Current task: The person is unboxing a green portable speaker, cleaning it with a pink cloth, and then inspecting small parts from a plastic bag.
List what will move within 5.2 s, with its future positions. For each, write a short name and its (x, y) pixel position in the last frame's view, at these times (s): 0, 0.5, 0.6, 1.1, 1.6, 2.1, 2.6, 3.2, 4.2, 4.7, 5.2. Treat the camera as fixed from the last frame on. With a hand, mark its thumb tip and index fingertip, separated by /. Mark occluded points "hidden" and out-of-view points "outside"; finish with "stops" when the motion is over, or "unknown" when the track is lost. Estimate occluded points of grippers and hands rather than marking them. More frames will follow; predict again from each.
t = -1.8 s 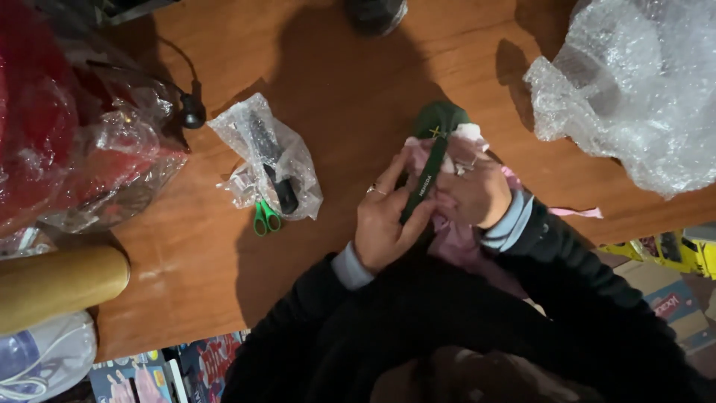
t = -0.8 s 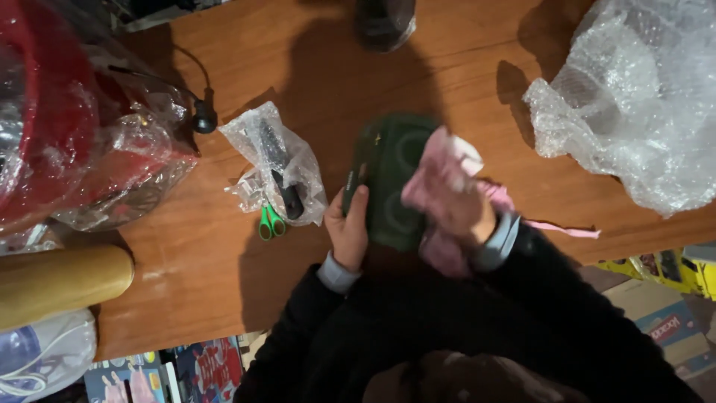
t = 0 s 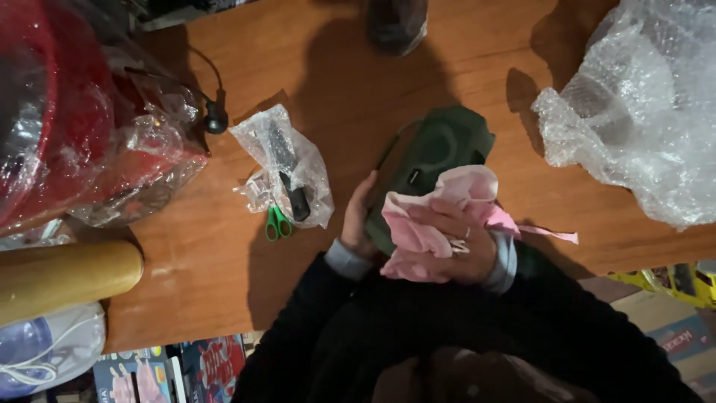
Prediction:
green portable speaker: (431, 174) (405, 173) (417, 180) (429, 192) (426, 185) (419, 189) (425, 188) (410, 178) (421, 192) (426, 192) (430, 188)
pink cloth: (442, 218) (481, 241) (482, 230) (492, 209) (481, 214) (469, 227) (473, 193) (472, 209) (469, 225) (500, 227) (507, 220)
left hand: (374, 172)/(415, 177) (350, 177)/(379, 172) (360, 178)/(391, 174) (384, 201)/(395, 191) (394, 209)/(396, 222) (387, 200)/(396, 197) (367, 176)/(413, 183) (356, 166)/(404, 162) (437, 235)/(389, 151) (437, 238)/(410, 174) (444, 224)/(428, 181)
right hand: (407, 261)/(404, 249) (462, 217)/(474, 186) (436, 229)/(447, 209) (414, 254)/(417, 253) (429, 245)/(425, 245) (461, 187)/(451, 173) (484, 164)/(479, 134) (468, 185)/(475, 171) (436, 235)/(471, 170) (468, 241)/(465, 220) (444, 259)/(438, 238)

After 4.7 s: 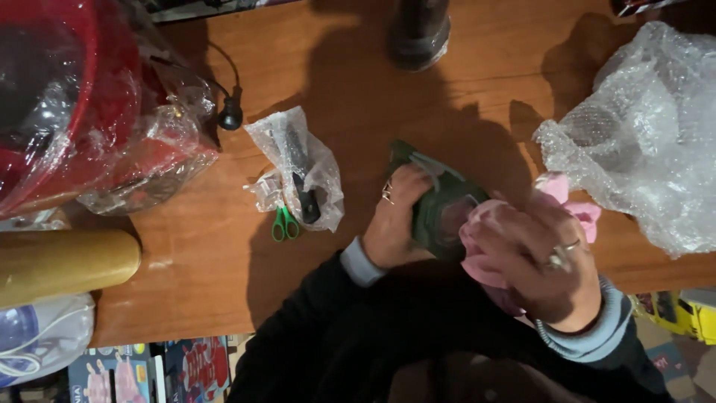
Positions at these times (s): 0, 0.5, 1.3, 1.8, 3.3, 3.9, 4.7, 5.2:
green portable speaker: (440, 201) (445, 198) (445, 196) (441, 194) (439, 194) (434, 207) (453, 196) (453, 193)
pink cloth: (520, 235) (524, 230) (517, 224) (522, 217) (529, 240) (507, 250) (529, 223) (530, 222)
left hand: (447, 248)/(427, 183) (456, 234)/(445, 190) (464, 238)/(444, 185) (467, 238)/(440, 183) (464, 232)/(451, 187) (443, 234)/(410, 176) (465, 242)/(448, 188) (465, 241)/(452, 192)
right hand: (487, 248)/(487, 226) (460, 266)/(456, 244) (480, 281)/(462, 243) (470, 237)/(460, 207) (480, 258)/(472, 229) (523, 226)/(526, 204) (465, 241)/(461, 217) (467, 251)/(466, 222)

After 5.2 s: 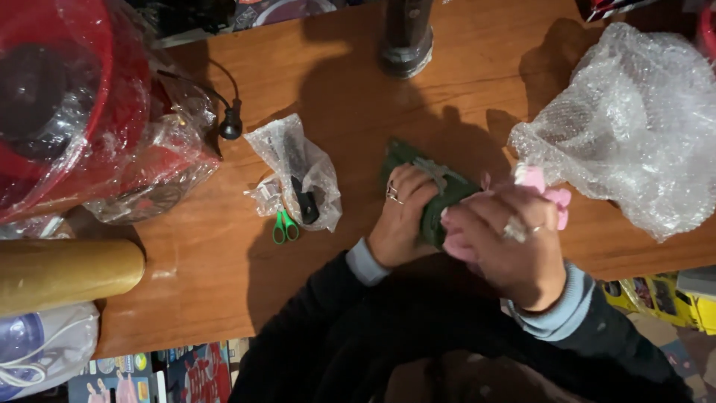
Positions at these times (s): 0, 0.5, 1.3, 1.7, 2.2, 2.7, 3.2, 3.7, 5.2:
green portable speaker: (439, 190) (436, 196) (400, 201) (386, 213) (438, 162) (423, 188) (435, 177) (418, 190) (418, 170)
pink cloth: (509, 210) (472, 257) (475, 241) (460, 232) (468, 205) (483, 185) (478, 209) (483, 183) (501, 173)
left hand: (453, 236)/(437, 188) (449, 237)/(435, 190) (421, 234)/(369, 170) (370, 272)/(338, 192) (412, 222)/(393, 187) (419, 245)/(393, 205) (401, 239)/(386, 217) (419, 239)/(372, 196) (397, 225)/(381, 186)
right hand: (452, 242)/(449, 213) (465, 271)/(459, 248) (494, 221)/(497, 198) (430, 238)/(425, 218) (391, 253)/(377, 227) (468, 181)/(464, 164) (390, 234)/(402, 231) (497, 118)/(508, 133) (411, 225)/(400, 196)

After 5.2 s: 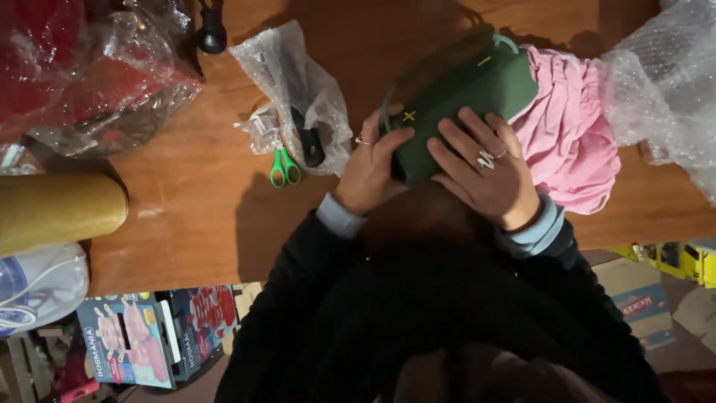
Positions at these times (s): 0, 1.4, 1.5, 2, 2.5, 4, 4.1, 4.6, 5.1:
green portable speaker: (459, 110) (424, 97) (420, 97) (427, 104) (431, 103) (438, 110) stops
left hand: (420, 174)/(409, 128) (374, 149)/(333, 74) (372, 145)/(324, 77) (254, 159)/(225, 139) (270, 163)/(250, 135) (413, 229)/(448, 210) (423, 223)/(459, 204) (460, 234)/(503, 213) (494, 249)/(533, 230)
right hand: (439, 179)/(434, 145) (492, 124)/(507, 90) (493, 126)/(506, 93) (496, 130)/(511, 98) (494, 135)/(517, 101) (446, 224)/(435, 204) (454, 227)/(442, 208) (465, 244)/(457, 237) (498, 269)/(463, 235)

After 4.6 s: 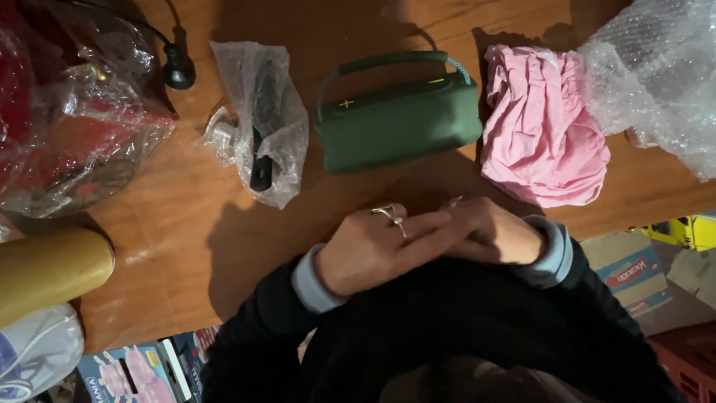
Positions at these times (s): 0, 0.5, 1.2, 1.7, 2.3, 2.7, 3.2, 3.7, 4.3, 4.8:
green portable speaker: (398, 123) (398, 123) (395, 95) (399, 81) (396, 85) (396, 91) stops
green-handled scissors: hidden hidden (484, 133) (487, 102) stops
left hand: (430, 243)/(466, 219) (466, 252)/(500, 231) (432, 126)/(425, 53) (430, 111)/(410, 34) (432, 116)/(410, 37) (435, 116)/(409, 44) stops
right hand: (445, 247)/(436, 240) (480, 267)/(443, 237) (471, 136)/(485, 139) (474, 101)/(481, 102) (470, 102)/(479, 105) (475, 107)/(489, 113) (472, 110)/(486, 114) (472, 110)/(487, 116) (472, 107)/(489, 119) (473, 105)/(483, 113)

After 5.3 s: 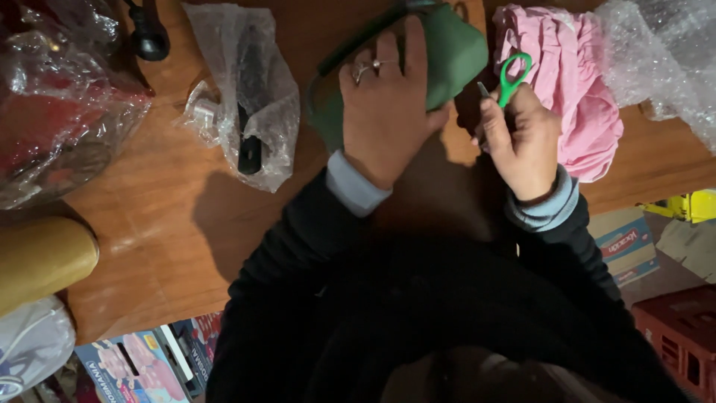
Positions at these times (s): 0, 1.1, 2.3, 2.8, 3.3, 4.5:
green portable speaker: (398, 73) (411, 85) (412, 85) (410, 83) (412, 82) (414, 91)
green-handled scissors: (503, 98) (508, 110) (506, 113) (497, 111) (497, 112) (488, 94)
left hand: (439, 101)/(407, 18) (436, 83)/(428, 35) (446, 116)/(422, 32) (442, 112)/(415, 29) (441, 111)/(414, 26) (444, 88)/(402, 19)
right hand: (487, 100)/(490, 108) (494, 105)/(487, 108) (496, 101)/(488, 108) (488, 98)/(482, 105) (487, 98)/(481, 104) (482, 76)/(476, 80)

